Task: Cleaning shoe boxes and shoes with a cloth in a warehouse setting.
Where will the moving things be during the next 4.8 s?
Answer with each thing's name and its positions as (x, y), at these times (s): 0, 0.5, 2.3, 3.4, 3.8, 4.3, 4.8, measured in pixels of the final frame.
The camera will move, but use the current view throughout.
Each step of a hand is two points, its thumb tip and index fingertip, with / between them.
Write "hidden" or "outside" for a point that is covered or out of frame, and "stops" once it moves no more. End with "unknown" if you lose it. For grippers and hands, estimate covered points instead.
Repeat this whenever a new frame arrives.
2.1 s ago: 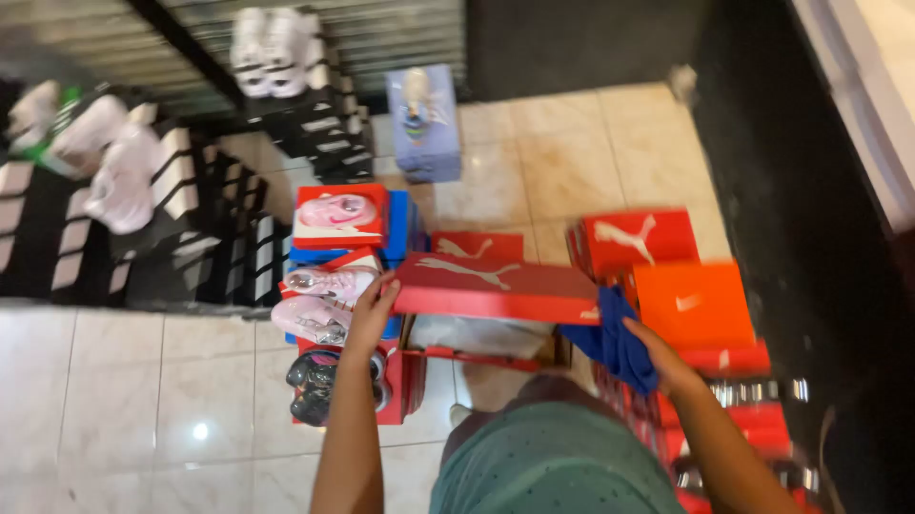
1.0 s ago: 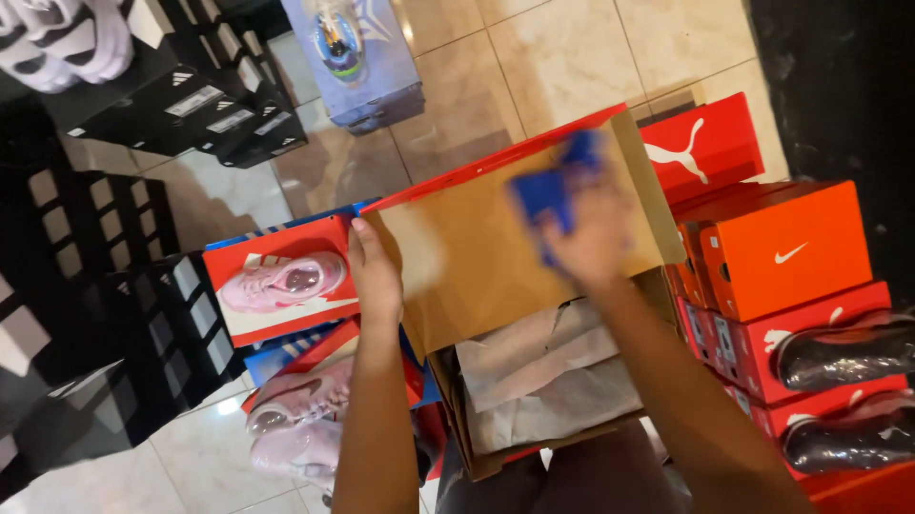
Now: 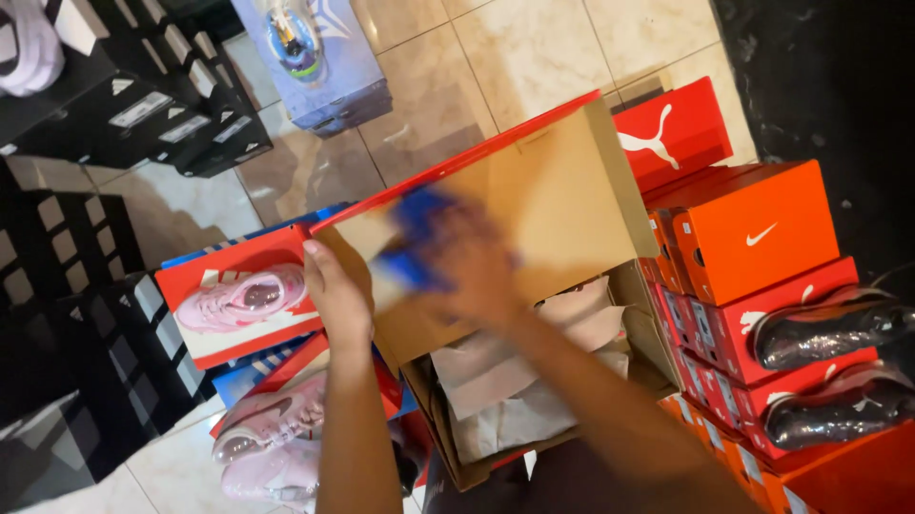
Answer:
blue cleaning cloth: (426, 243) (449, 245) (476, 369) (645, 348) (684, 327) (744, 111) (727, 113)
red Puma shoe box with white logo: (500, 300) (501, 309) (482, 320) (515, 379) (510, 399) (622, 193) (656, 179)
left hand: (307, 229)/(310, 229) (318, 241)/(313, 245) (290, 314)/(301, 306) (455, 394)/(422, 396) (464, 413)/(442, 403) (598, 152)/(581, 149) (621, 159)/(594, 158)
right hand: (419, 287)/(416, 242) (441, 294)/(438, 234) (517, 375)/(518, 349) (625, 333)/(634, 312) (676, 316)/(674, 310) (738, 107)/(740, 108) (718, 109)/(721, 100)

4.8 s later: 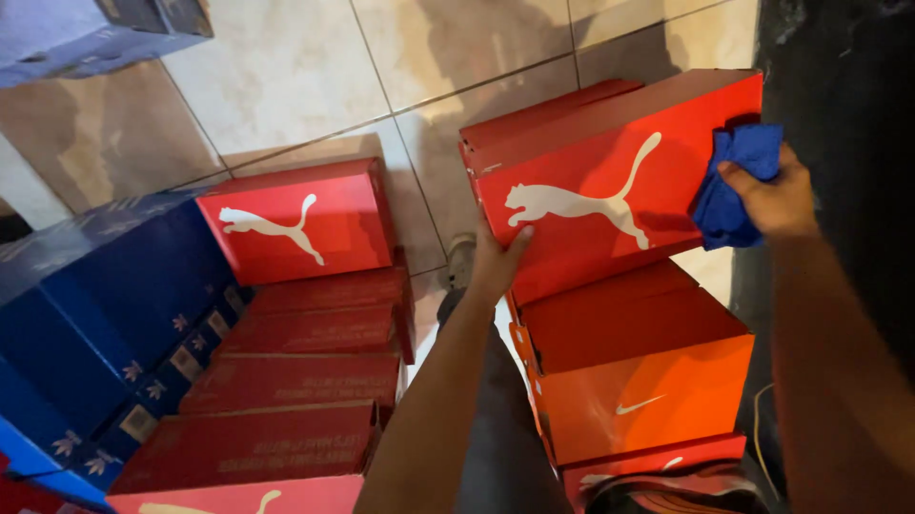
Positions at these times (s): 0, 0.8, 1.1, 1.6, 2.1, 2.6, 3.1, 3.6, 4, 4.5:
blue cleaning cloth: (736, 186) (740, 202) (718, 197) (385, 259) (388, 221) (410, 207) (452, 356) outside outside outside
red Puma shoe box with white logo: (615, 188) (627, 196) (633, 195) (687, 55) stops
red Puma shoe box with white logo: (297, 223) (297, 223) (297, 223) (313, 205) (308, 206) (330, 194) (299, 334) outside outside outside
left hand: (527, 233)/(497, 201) (527, 231)/(494, 200) (458, 245)/(449, 231) (286, 247)/(272, 245) (280, 215)/(250, 226) (287, 214)/(268, 213) (196, 342)/(170, 321) outside outside/(149, 491) (174, 497)/(164, 465)
right hand: (729, 174)/(745, 155) (733, 187)/(753, 164) (708, 180)/(751, 159) (365, 245)/(398, 210) (369, 209)/(390, 192) (392, 194)/(416, 179) (424, 343)/(464, 303) outside outside/(430, 510) outside/(427, 480)

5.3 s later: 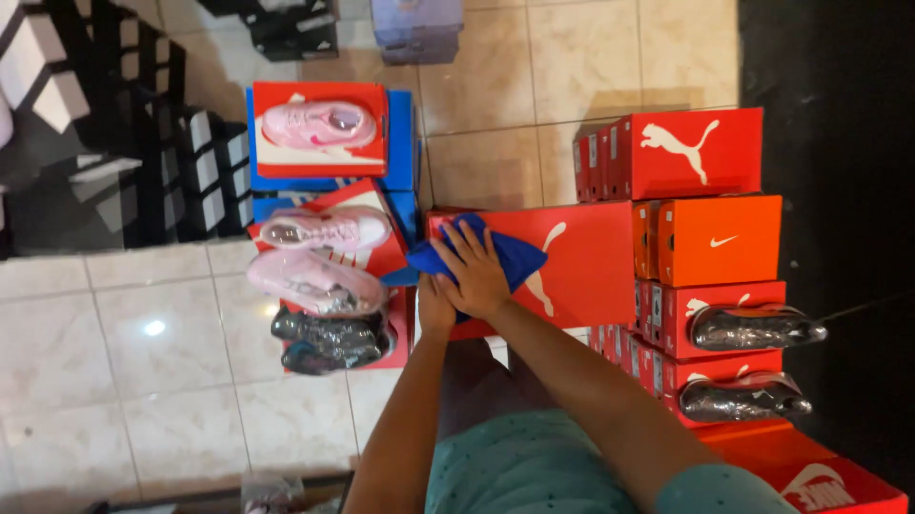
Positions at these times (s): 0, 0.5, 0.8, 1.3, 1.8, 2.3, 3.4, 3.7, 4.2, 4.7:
blue cleaning cloth: (479, 257) (543, 227) (468, 214) (428, 212) (481, 201) (570, 197) (475, 227) (589, 230) (606, 248) (581, 258)
red Puma shoe box with white logo: (532, 268) (525, 267) (522, 268) (519, 263) (512, 263) (513, 261) (521, 261) (516, 270) (523, 264) (524, 262)
left hand: (441, 274)/(439, 260) (461, 265)/(432, 255) (442, 266)/(419, 260) (437, 262)/(415, 257) (436, 262)/(418, 260) (435, 261)/(416, 260) (426, 256)/(426, 246) (429, 250)/(428, 240) (430, 248)/(428, 235) (430, 250)/(424, 230)
right hand: (441, 276)/(433, 242) (485, 212)/(511, 189) (456, 205)/(461, 205) (417, 206)/(415, 201) (477, 202)/(474, 203) (554, 196)/(560, 204) (450, 250)/(445, 214) (549, 236)/(569, 204) (549, 256)/(569, 223) (523, 277)/(539, 247)

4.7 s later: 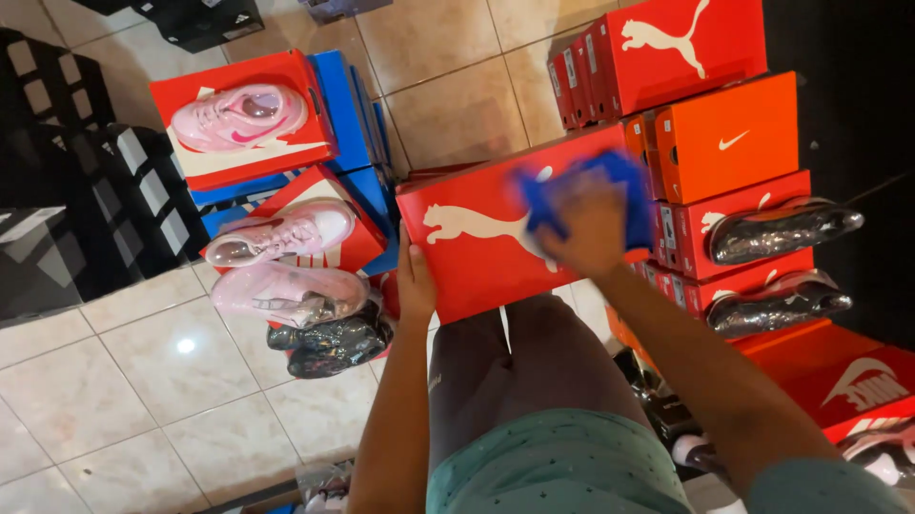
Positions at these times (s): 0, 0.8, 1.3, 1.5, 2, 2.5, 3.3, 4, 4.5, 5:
blue cleaning cloth: (586, 203) (520, 224) (566, 204) (634, 217) (620, 197) (612, 159) (438, 270) (449, 297) (458, 270) (534, 237)
red Puma shoe box with white logo: (522, 224) (531, 225) (502, 233) (491, 228) (497, 231) (508, 228) (541, 213) (553, 218) (550, 221) (537, 236)
left hand: (413, 241)/(400, 218) (428, 247)/(414, 237) (415, 241)/(402, 254) (424, 239)/(417, 253) (428, 240)/(420, 252) (431, 235)/(421, 245) (519, 263)/(498, 236) (467, 273)/(439, 249) (465, 246)/(437, 232) (595, 243)/(590, 224)
right hand: (525, 242)/(535, 203) (487, 257)/(486, 217) (548, 230)/(535, 201) (607, 249)/(614, 202) (619, 206)/(606, 202) (605, 172)/(600, 162) (524, 235)/(506, 205) (528, 217)/(545, 162) (529, 217)/(541, 163) (581, 206)/(560, 168)

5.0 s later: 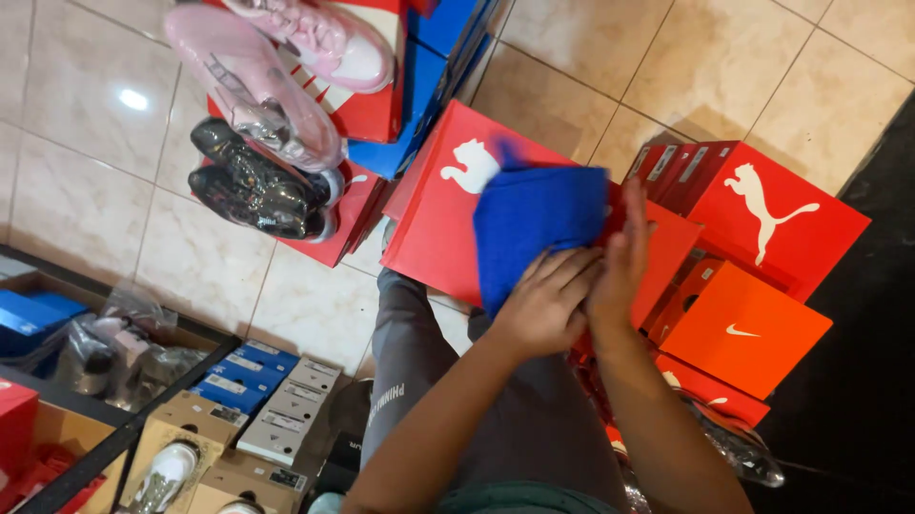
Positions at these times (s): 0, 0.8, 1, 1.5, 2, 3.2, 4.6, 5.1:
blue cleaning cloth: (535, 228) (467, 197) (613, 263) (555, 253) (626, 383) (675, 45) (756, 37) (849, 56)
red Puma shoe box with white logo: (540, 228) (549, 243) (538, 232) (533, 237) (563, 253) (701, 139) (723, 61) (717, 54)
left hand: (585, 291)/(599, 268) (406, 223)/(402, 203) (411, 210)/(406, 193) (410, 200)/(405, 171) (441, 214)/(438, 188) outside outside outside
right hand: (615, 236)/(629, 186) (423, 237)/(423, 184) (554, 291)/(577, 239) (496, 289)/(518, 243) (667, 356)/(667, 357) (598, 87)/(641, 27) (663, 55)/(760, 4) (718, 51)/(827, 23)

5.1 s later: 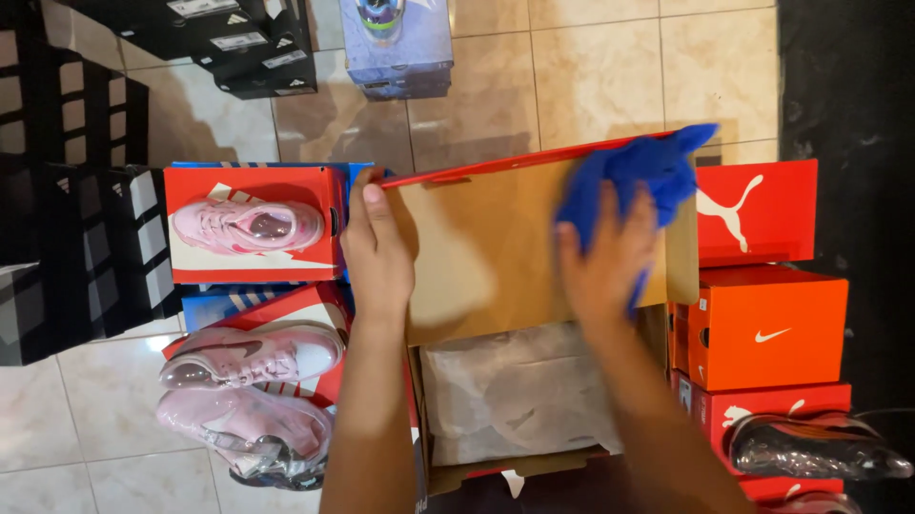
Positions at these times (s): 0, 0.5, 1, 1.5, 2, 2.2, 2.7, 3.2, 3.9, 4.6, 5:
blue cleaning cloth: (629, 200) (667, 202) outside (684, 396) (820, 317) (898, 231) (835, 201) (849, 218) (902, 197) (595, 404) (587, 455)
red Puma shoe box with white logo: (532, 314) (543, 297) (624, 457) (548, 403) (683, 318) (789, 207) (764, 183) (771, 198) (826, 173) (774, 230) (774, 230)
left hand: (368, 185)/(382, 163) (362, 186)/(377, 159) (269, 460)/(389, 410) (450, 431)/(431, 400) (585, 375)/(563, 352) (702, 253)/(676, 225) (704, 210)/(674, 196) (708, 225)/(663, 208) (715, 221)/(688, 203) (479, 443)/(469, 418) (463, 425)/(445, 404)
right hand: (545, 231)/(600, 187) (590, 231)/(635, 196) outside (693, 419)/(703, 386) (830, 322)/(821, 313) (910, 228)/(891, 224) (842, 192)/(849, 180) (847, 212)/(846, 204) (909, 204)/outside (596, 440)/(601, 386) (572, 471)/(594, 424)

